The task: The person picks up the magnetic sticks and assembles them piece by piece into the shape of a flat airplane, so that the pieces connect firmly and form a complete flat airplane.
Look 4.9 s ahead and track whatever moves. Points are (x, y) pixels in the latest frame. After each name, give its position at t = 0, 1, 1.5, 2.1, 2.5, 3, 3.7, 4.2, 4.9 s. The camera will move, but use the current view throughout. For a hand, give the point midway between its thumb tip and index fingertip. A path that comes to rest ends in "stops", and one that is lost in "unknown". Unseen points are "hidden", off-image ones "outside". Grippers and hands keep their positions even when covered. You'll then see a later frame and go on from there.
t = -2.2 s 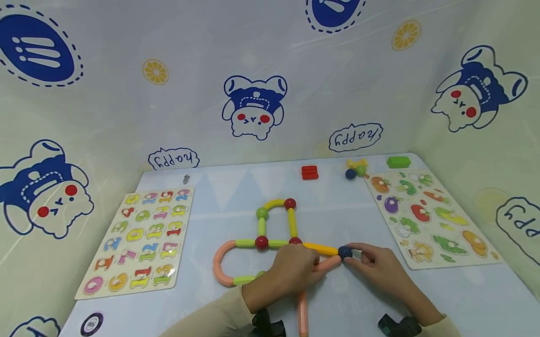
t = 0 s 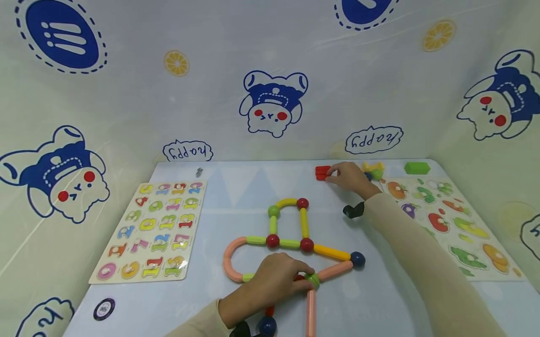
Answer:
short red magnetic stick: (323, 178) (376, 245) (377, 266) stops
short red magnetic stick: (321, 172) (321, 172) (321, 172) (321, 172) (321, 172) (321, 172) (325, 175) (349, 215) (375, 251)
right hand: (326, 179) (379, 251) (381, 272) (380, 273) (374, 257) (341, 177) (328, 177) (350, 219) (376, 253)

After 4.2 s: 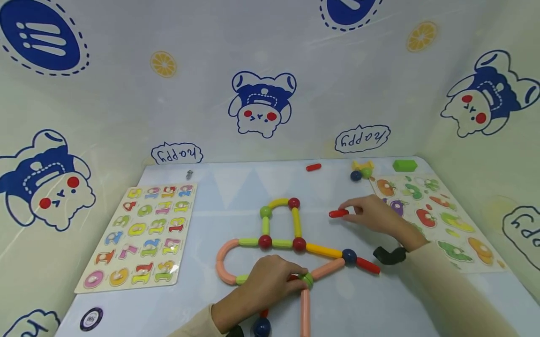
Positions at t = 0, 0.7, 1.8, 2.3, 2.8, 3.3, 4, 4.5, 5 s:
short red magnetic stick: (339, 213) (365, 248) stops
dark blue magnetic ball: (356, 176) (356, 176) (356, 176) (356, 175) (357, 180) (375, 226) (379, 242) stops
right hand: (340, 217) (366, 250) (362, 212) (356, 173) (357, 181) (375, 227) (380, 244) (383, 239) (378, 187)

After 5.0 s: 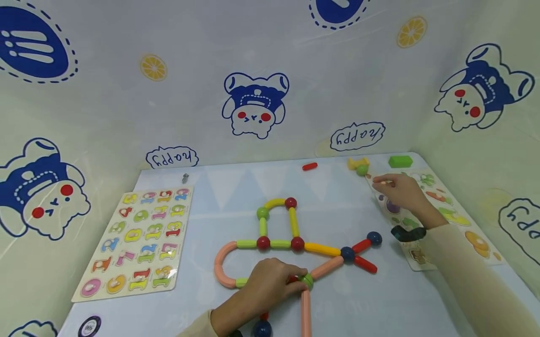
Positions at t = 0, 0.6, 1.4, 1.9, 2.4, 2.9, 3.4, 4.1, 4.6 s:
light green magnetic ball: (362, 169) (362, 170) (388, 227) (387, 271) stops
left hand: (309, 283) (308, 283) (309, 283) (310, 283) (355, 282) (366, 270) (368, 268) (324, 261) (325, 273)
right hand: (374, 185) (365, 173) (389, 229) (388, 278) (385, 276) (385, 275) (386, 274) (327, 186) (311, 168)

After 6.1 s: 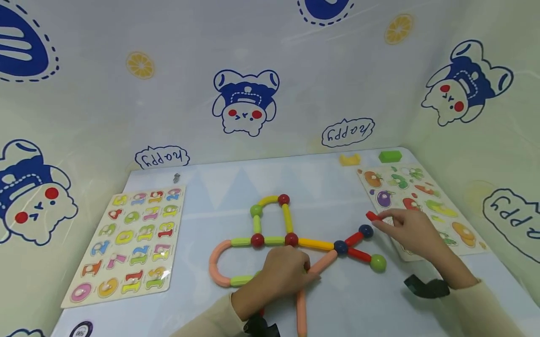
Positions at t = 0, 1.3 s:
short red magnetic stick: (374, 218) (370, 244)
right hand: (373, 223) (369, 244)

